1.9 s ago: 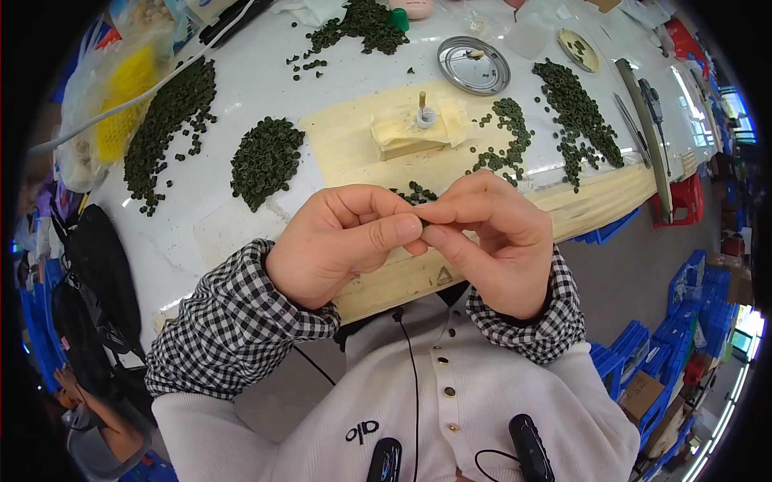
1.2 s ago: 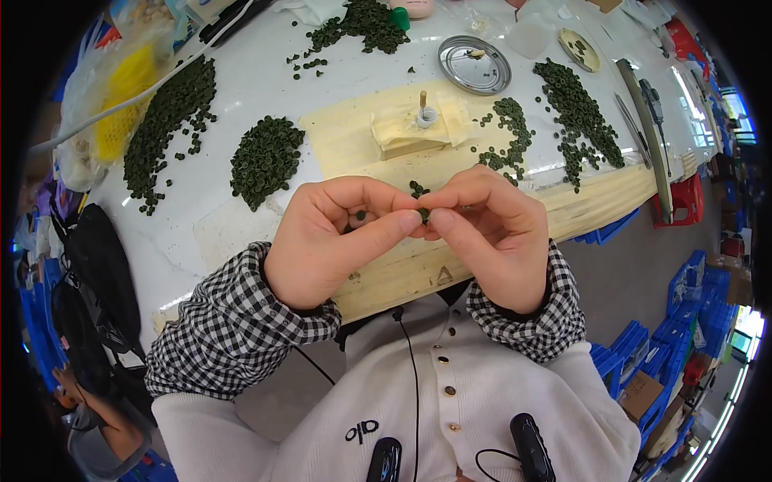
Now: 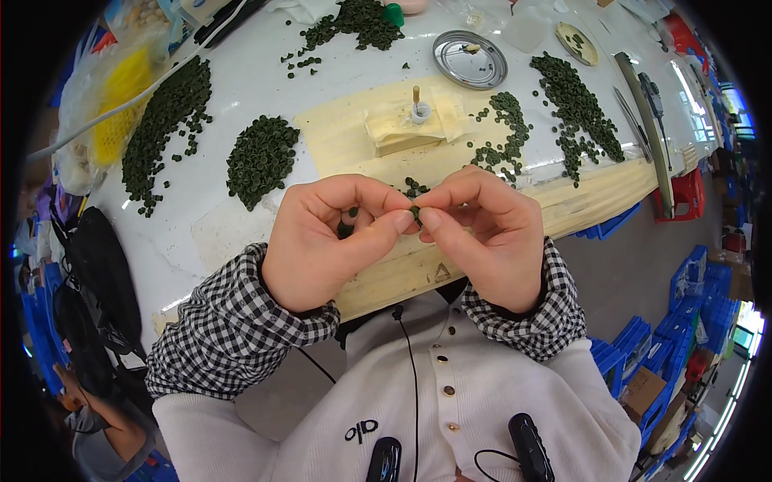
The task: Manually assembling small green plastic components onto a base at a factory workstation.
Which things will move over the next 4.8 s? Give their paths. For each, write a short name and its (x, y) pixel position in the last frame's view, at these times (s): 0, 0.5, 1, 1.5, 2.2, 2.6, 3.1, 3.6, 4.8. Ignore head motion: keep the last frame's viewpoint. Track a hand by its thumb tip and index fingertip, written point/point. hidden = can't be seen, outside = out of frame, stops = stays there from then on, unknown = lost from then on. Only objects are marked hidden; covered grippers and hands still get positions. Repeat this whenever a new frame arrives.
left hand: (399, 223)/(401, 215) (382, 186)/(384, 187) (373, 178)/(382, 179) (380, 176)/(384, 176) (379, 176)/(384, 177) (382, 183)/(386, 186) stops
right hand: (431, 222)/(421, 203) (525, 315)/(526, 310) (506, 343)/(498, 311) (510, 344)/(512, 326) (514, 337)/(508, 310) (507, 336)/(508, 307) (509, 312)/(502, 304) (494, 308)/(481, 290) (476, 287)/(468, 265)

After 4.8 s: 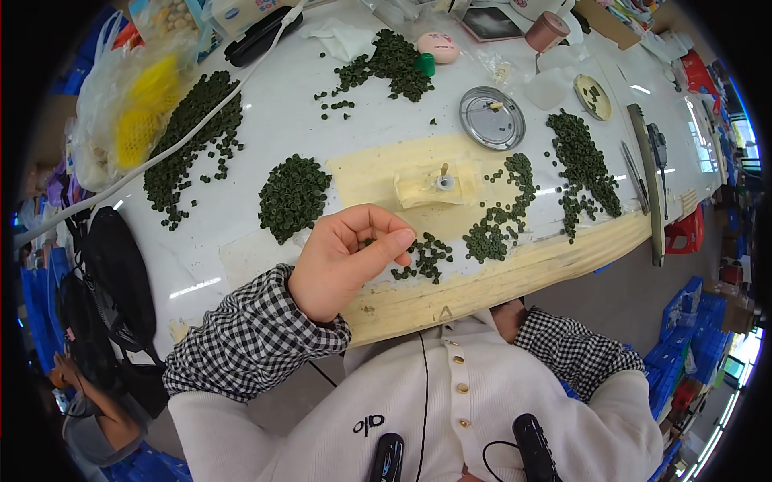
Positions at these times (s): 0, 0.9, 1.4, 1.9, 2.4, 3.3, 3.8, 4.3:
left hand: (406, 237)/(408, 240) (401, 235)/(434, 246) (403, 257)/(417, 259) (403, 254)/(419, 248) (395, 233)/(419, 227) (397, 236)/(421, 229) (403, 246)/(421, 232) (406, 246)/(422, 233)
right hand: (473, 315)/(468, 294) (538, 258)/(543, 251) (526, 270)/(528, 267) (517, 242)/(521, 237) (450, 246)/(455, 239) (443, 244)/(448, 235) (437, 245)/(445, 233) (436, 247)/(444, 238)

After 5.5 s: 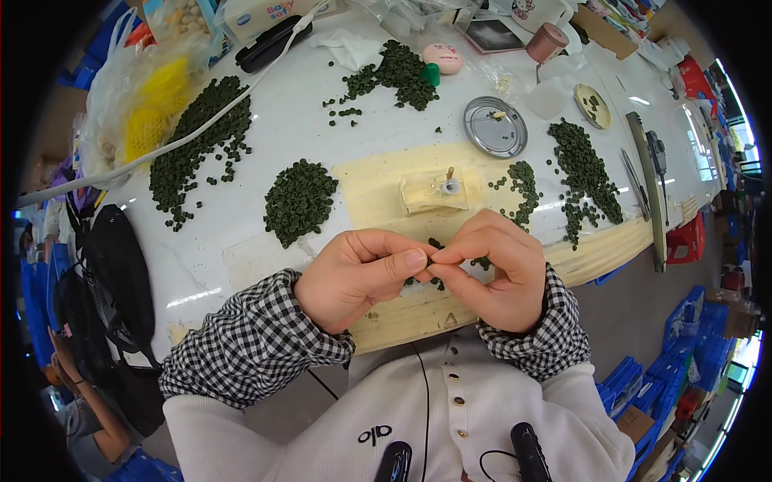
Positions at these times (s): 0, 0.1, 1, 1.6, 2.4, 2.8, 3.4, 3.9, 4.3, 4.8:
left hand: (408, 256)/(429, 257) (411, 257)/(430, 260) (414, 255)/(428, 260) (412, 260)/(426, 262) (414, 258)/(427, 260) (418, 258)/(431, 254) (418, 262)/(423, 257) (416, 270)/(422, 261) (417, 267)/(418, 265) (388, 241)/(408, 213)
right hand: (440, 270)/(441, 253) (438, 274)/(442, 259) (442, 262)/(443, 248) (439, 268)/(439, 254) (442, 267)/(441, 251) (443, 262)/(443, 248) (446, 256)/(444, 244) (446, 265)/(443, 253) (449, 252)/(449, 240) (534, 224)/(535, 213)

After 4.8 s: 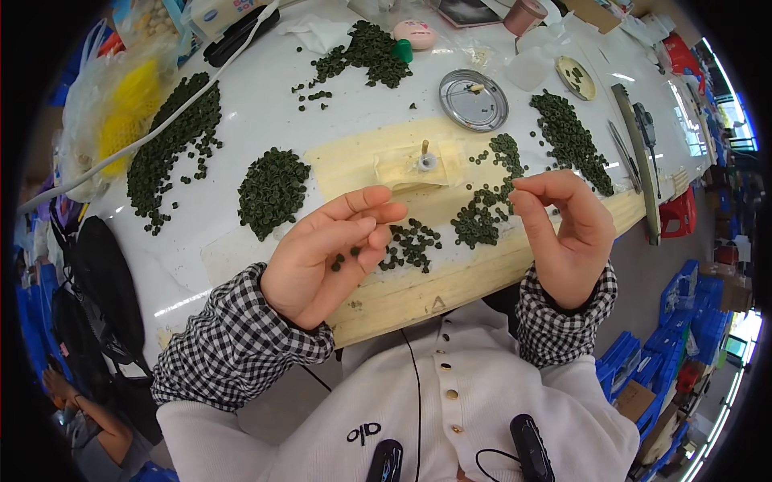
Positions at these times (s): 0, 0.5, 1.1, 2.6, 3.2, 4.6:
small green plastic piece: hidden hidden hidden hidden (459, 227) (418, 240)
left hand: (365, 224)/(385, 193) (361, 213)/(390, 236) (376, 225)/(398, 233) (384, 239)/(402, 228) (385, 238)/(403, 222) (396, 258)/(405, 238)
right hand: (521, 197)/(522, 186) (509, 223)/(515, 217) (520, 210)/(526, 200) (480, 242)/(471, 216) (466, 237)/(456, 214) (435, 252)/(433, 235)

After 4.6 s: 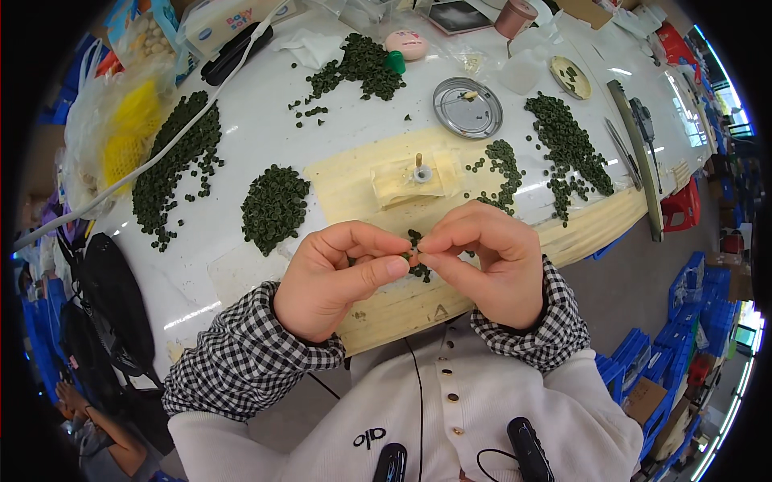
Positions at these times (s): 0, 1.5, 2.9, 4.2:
left hand: (394, 270)/(402, 249) (395, 260)/(409, 254) (400, 269)/(407, 261) (383, 249)/(402, 223)
right hand: (433, 262)/(429, 246) (429, 263)/(423, 249) (425, 254)/(418, 245) (464, 232)/(473, 227)

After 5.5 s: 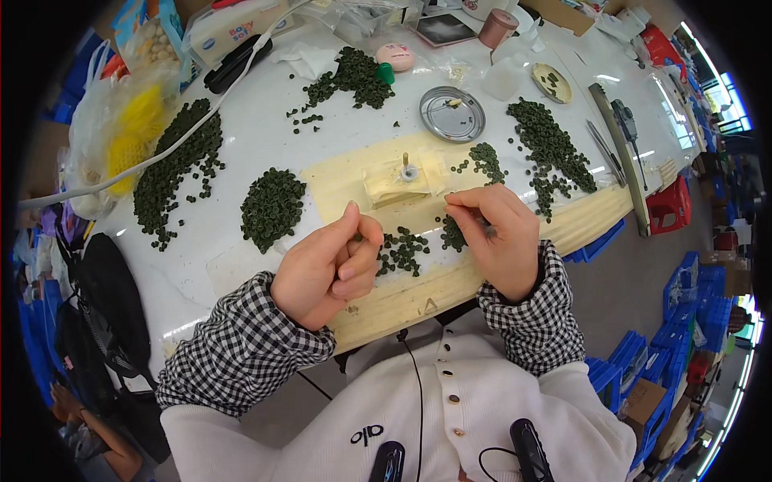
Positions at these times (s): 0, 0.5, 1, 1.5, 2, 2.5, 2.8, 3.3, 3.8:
left hand: (350, 212)/(382, 235) (372, 234)/(393, 237) (371, 236)/(386, 233) (370, 237)/(396, 226) (369, 236)/(392, 224) (370, 237)/(391, 224) (378, 247)/(394, 236) (375, 244)/(391, 231) (381, 250)/(392, 236)
right hand: (458, 209)/(459, 200) (458, 211)/(463, 203) (458, 226)/(456, 210) (468, 220)/(461, 210) (459, 243)/(446, 232) (440, 248)/(431, 236) (429, 255)/(423, 241) (423, 255)/(413, 238) (422, 253)/(411, 239)

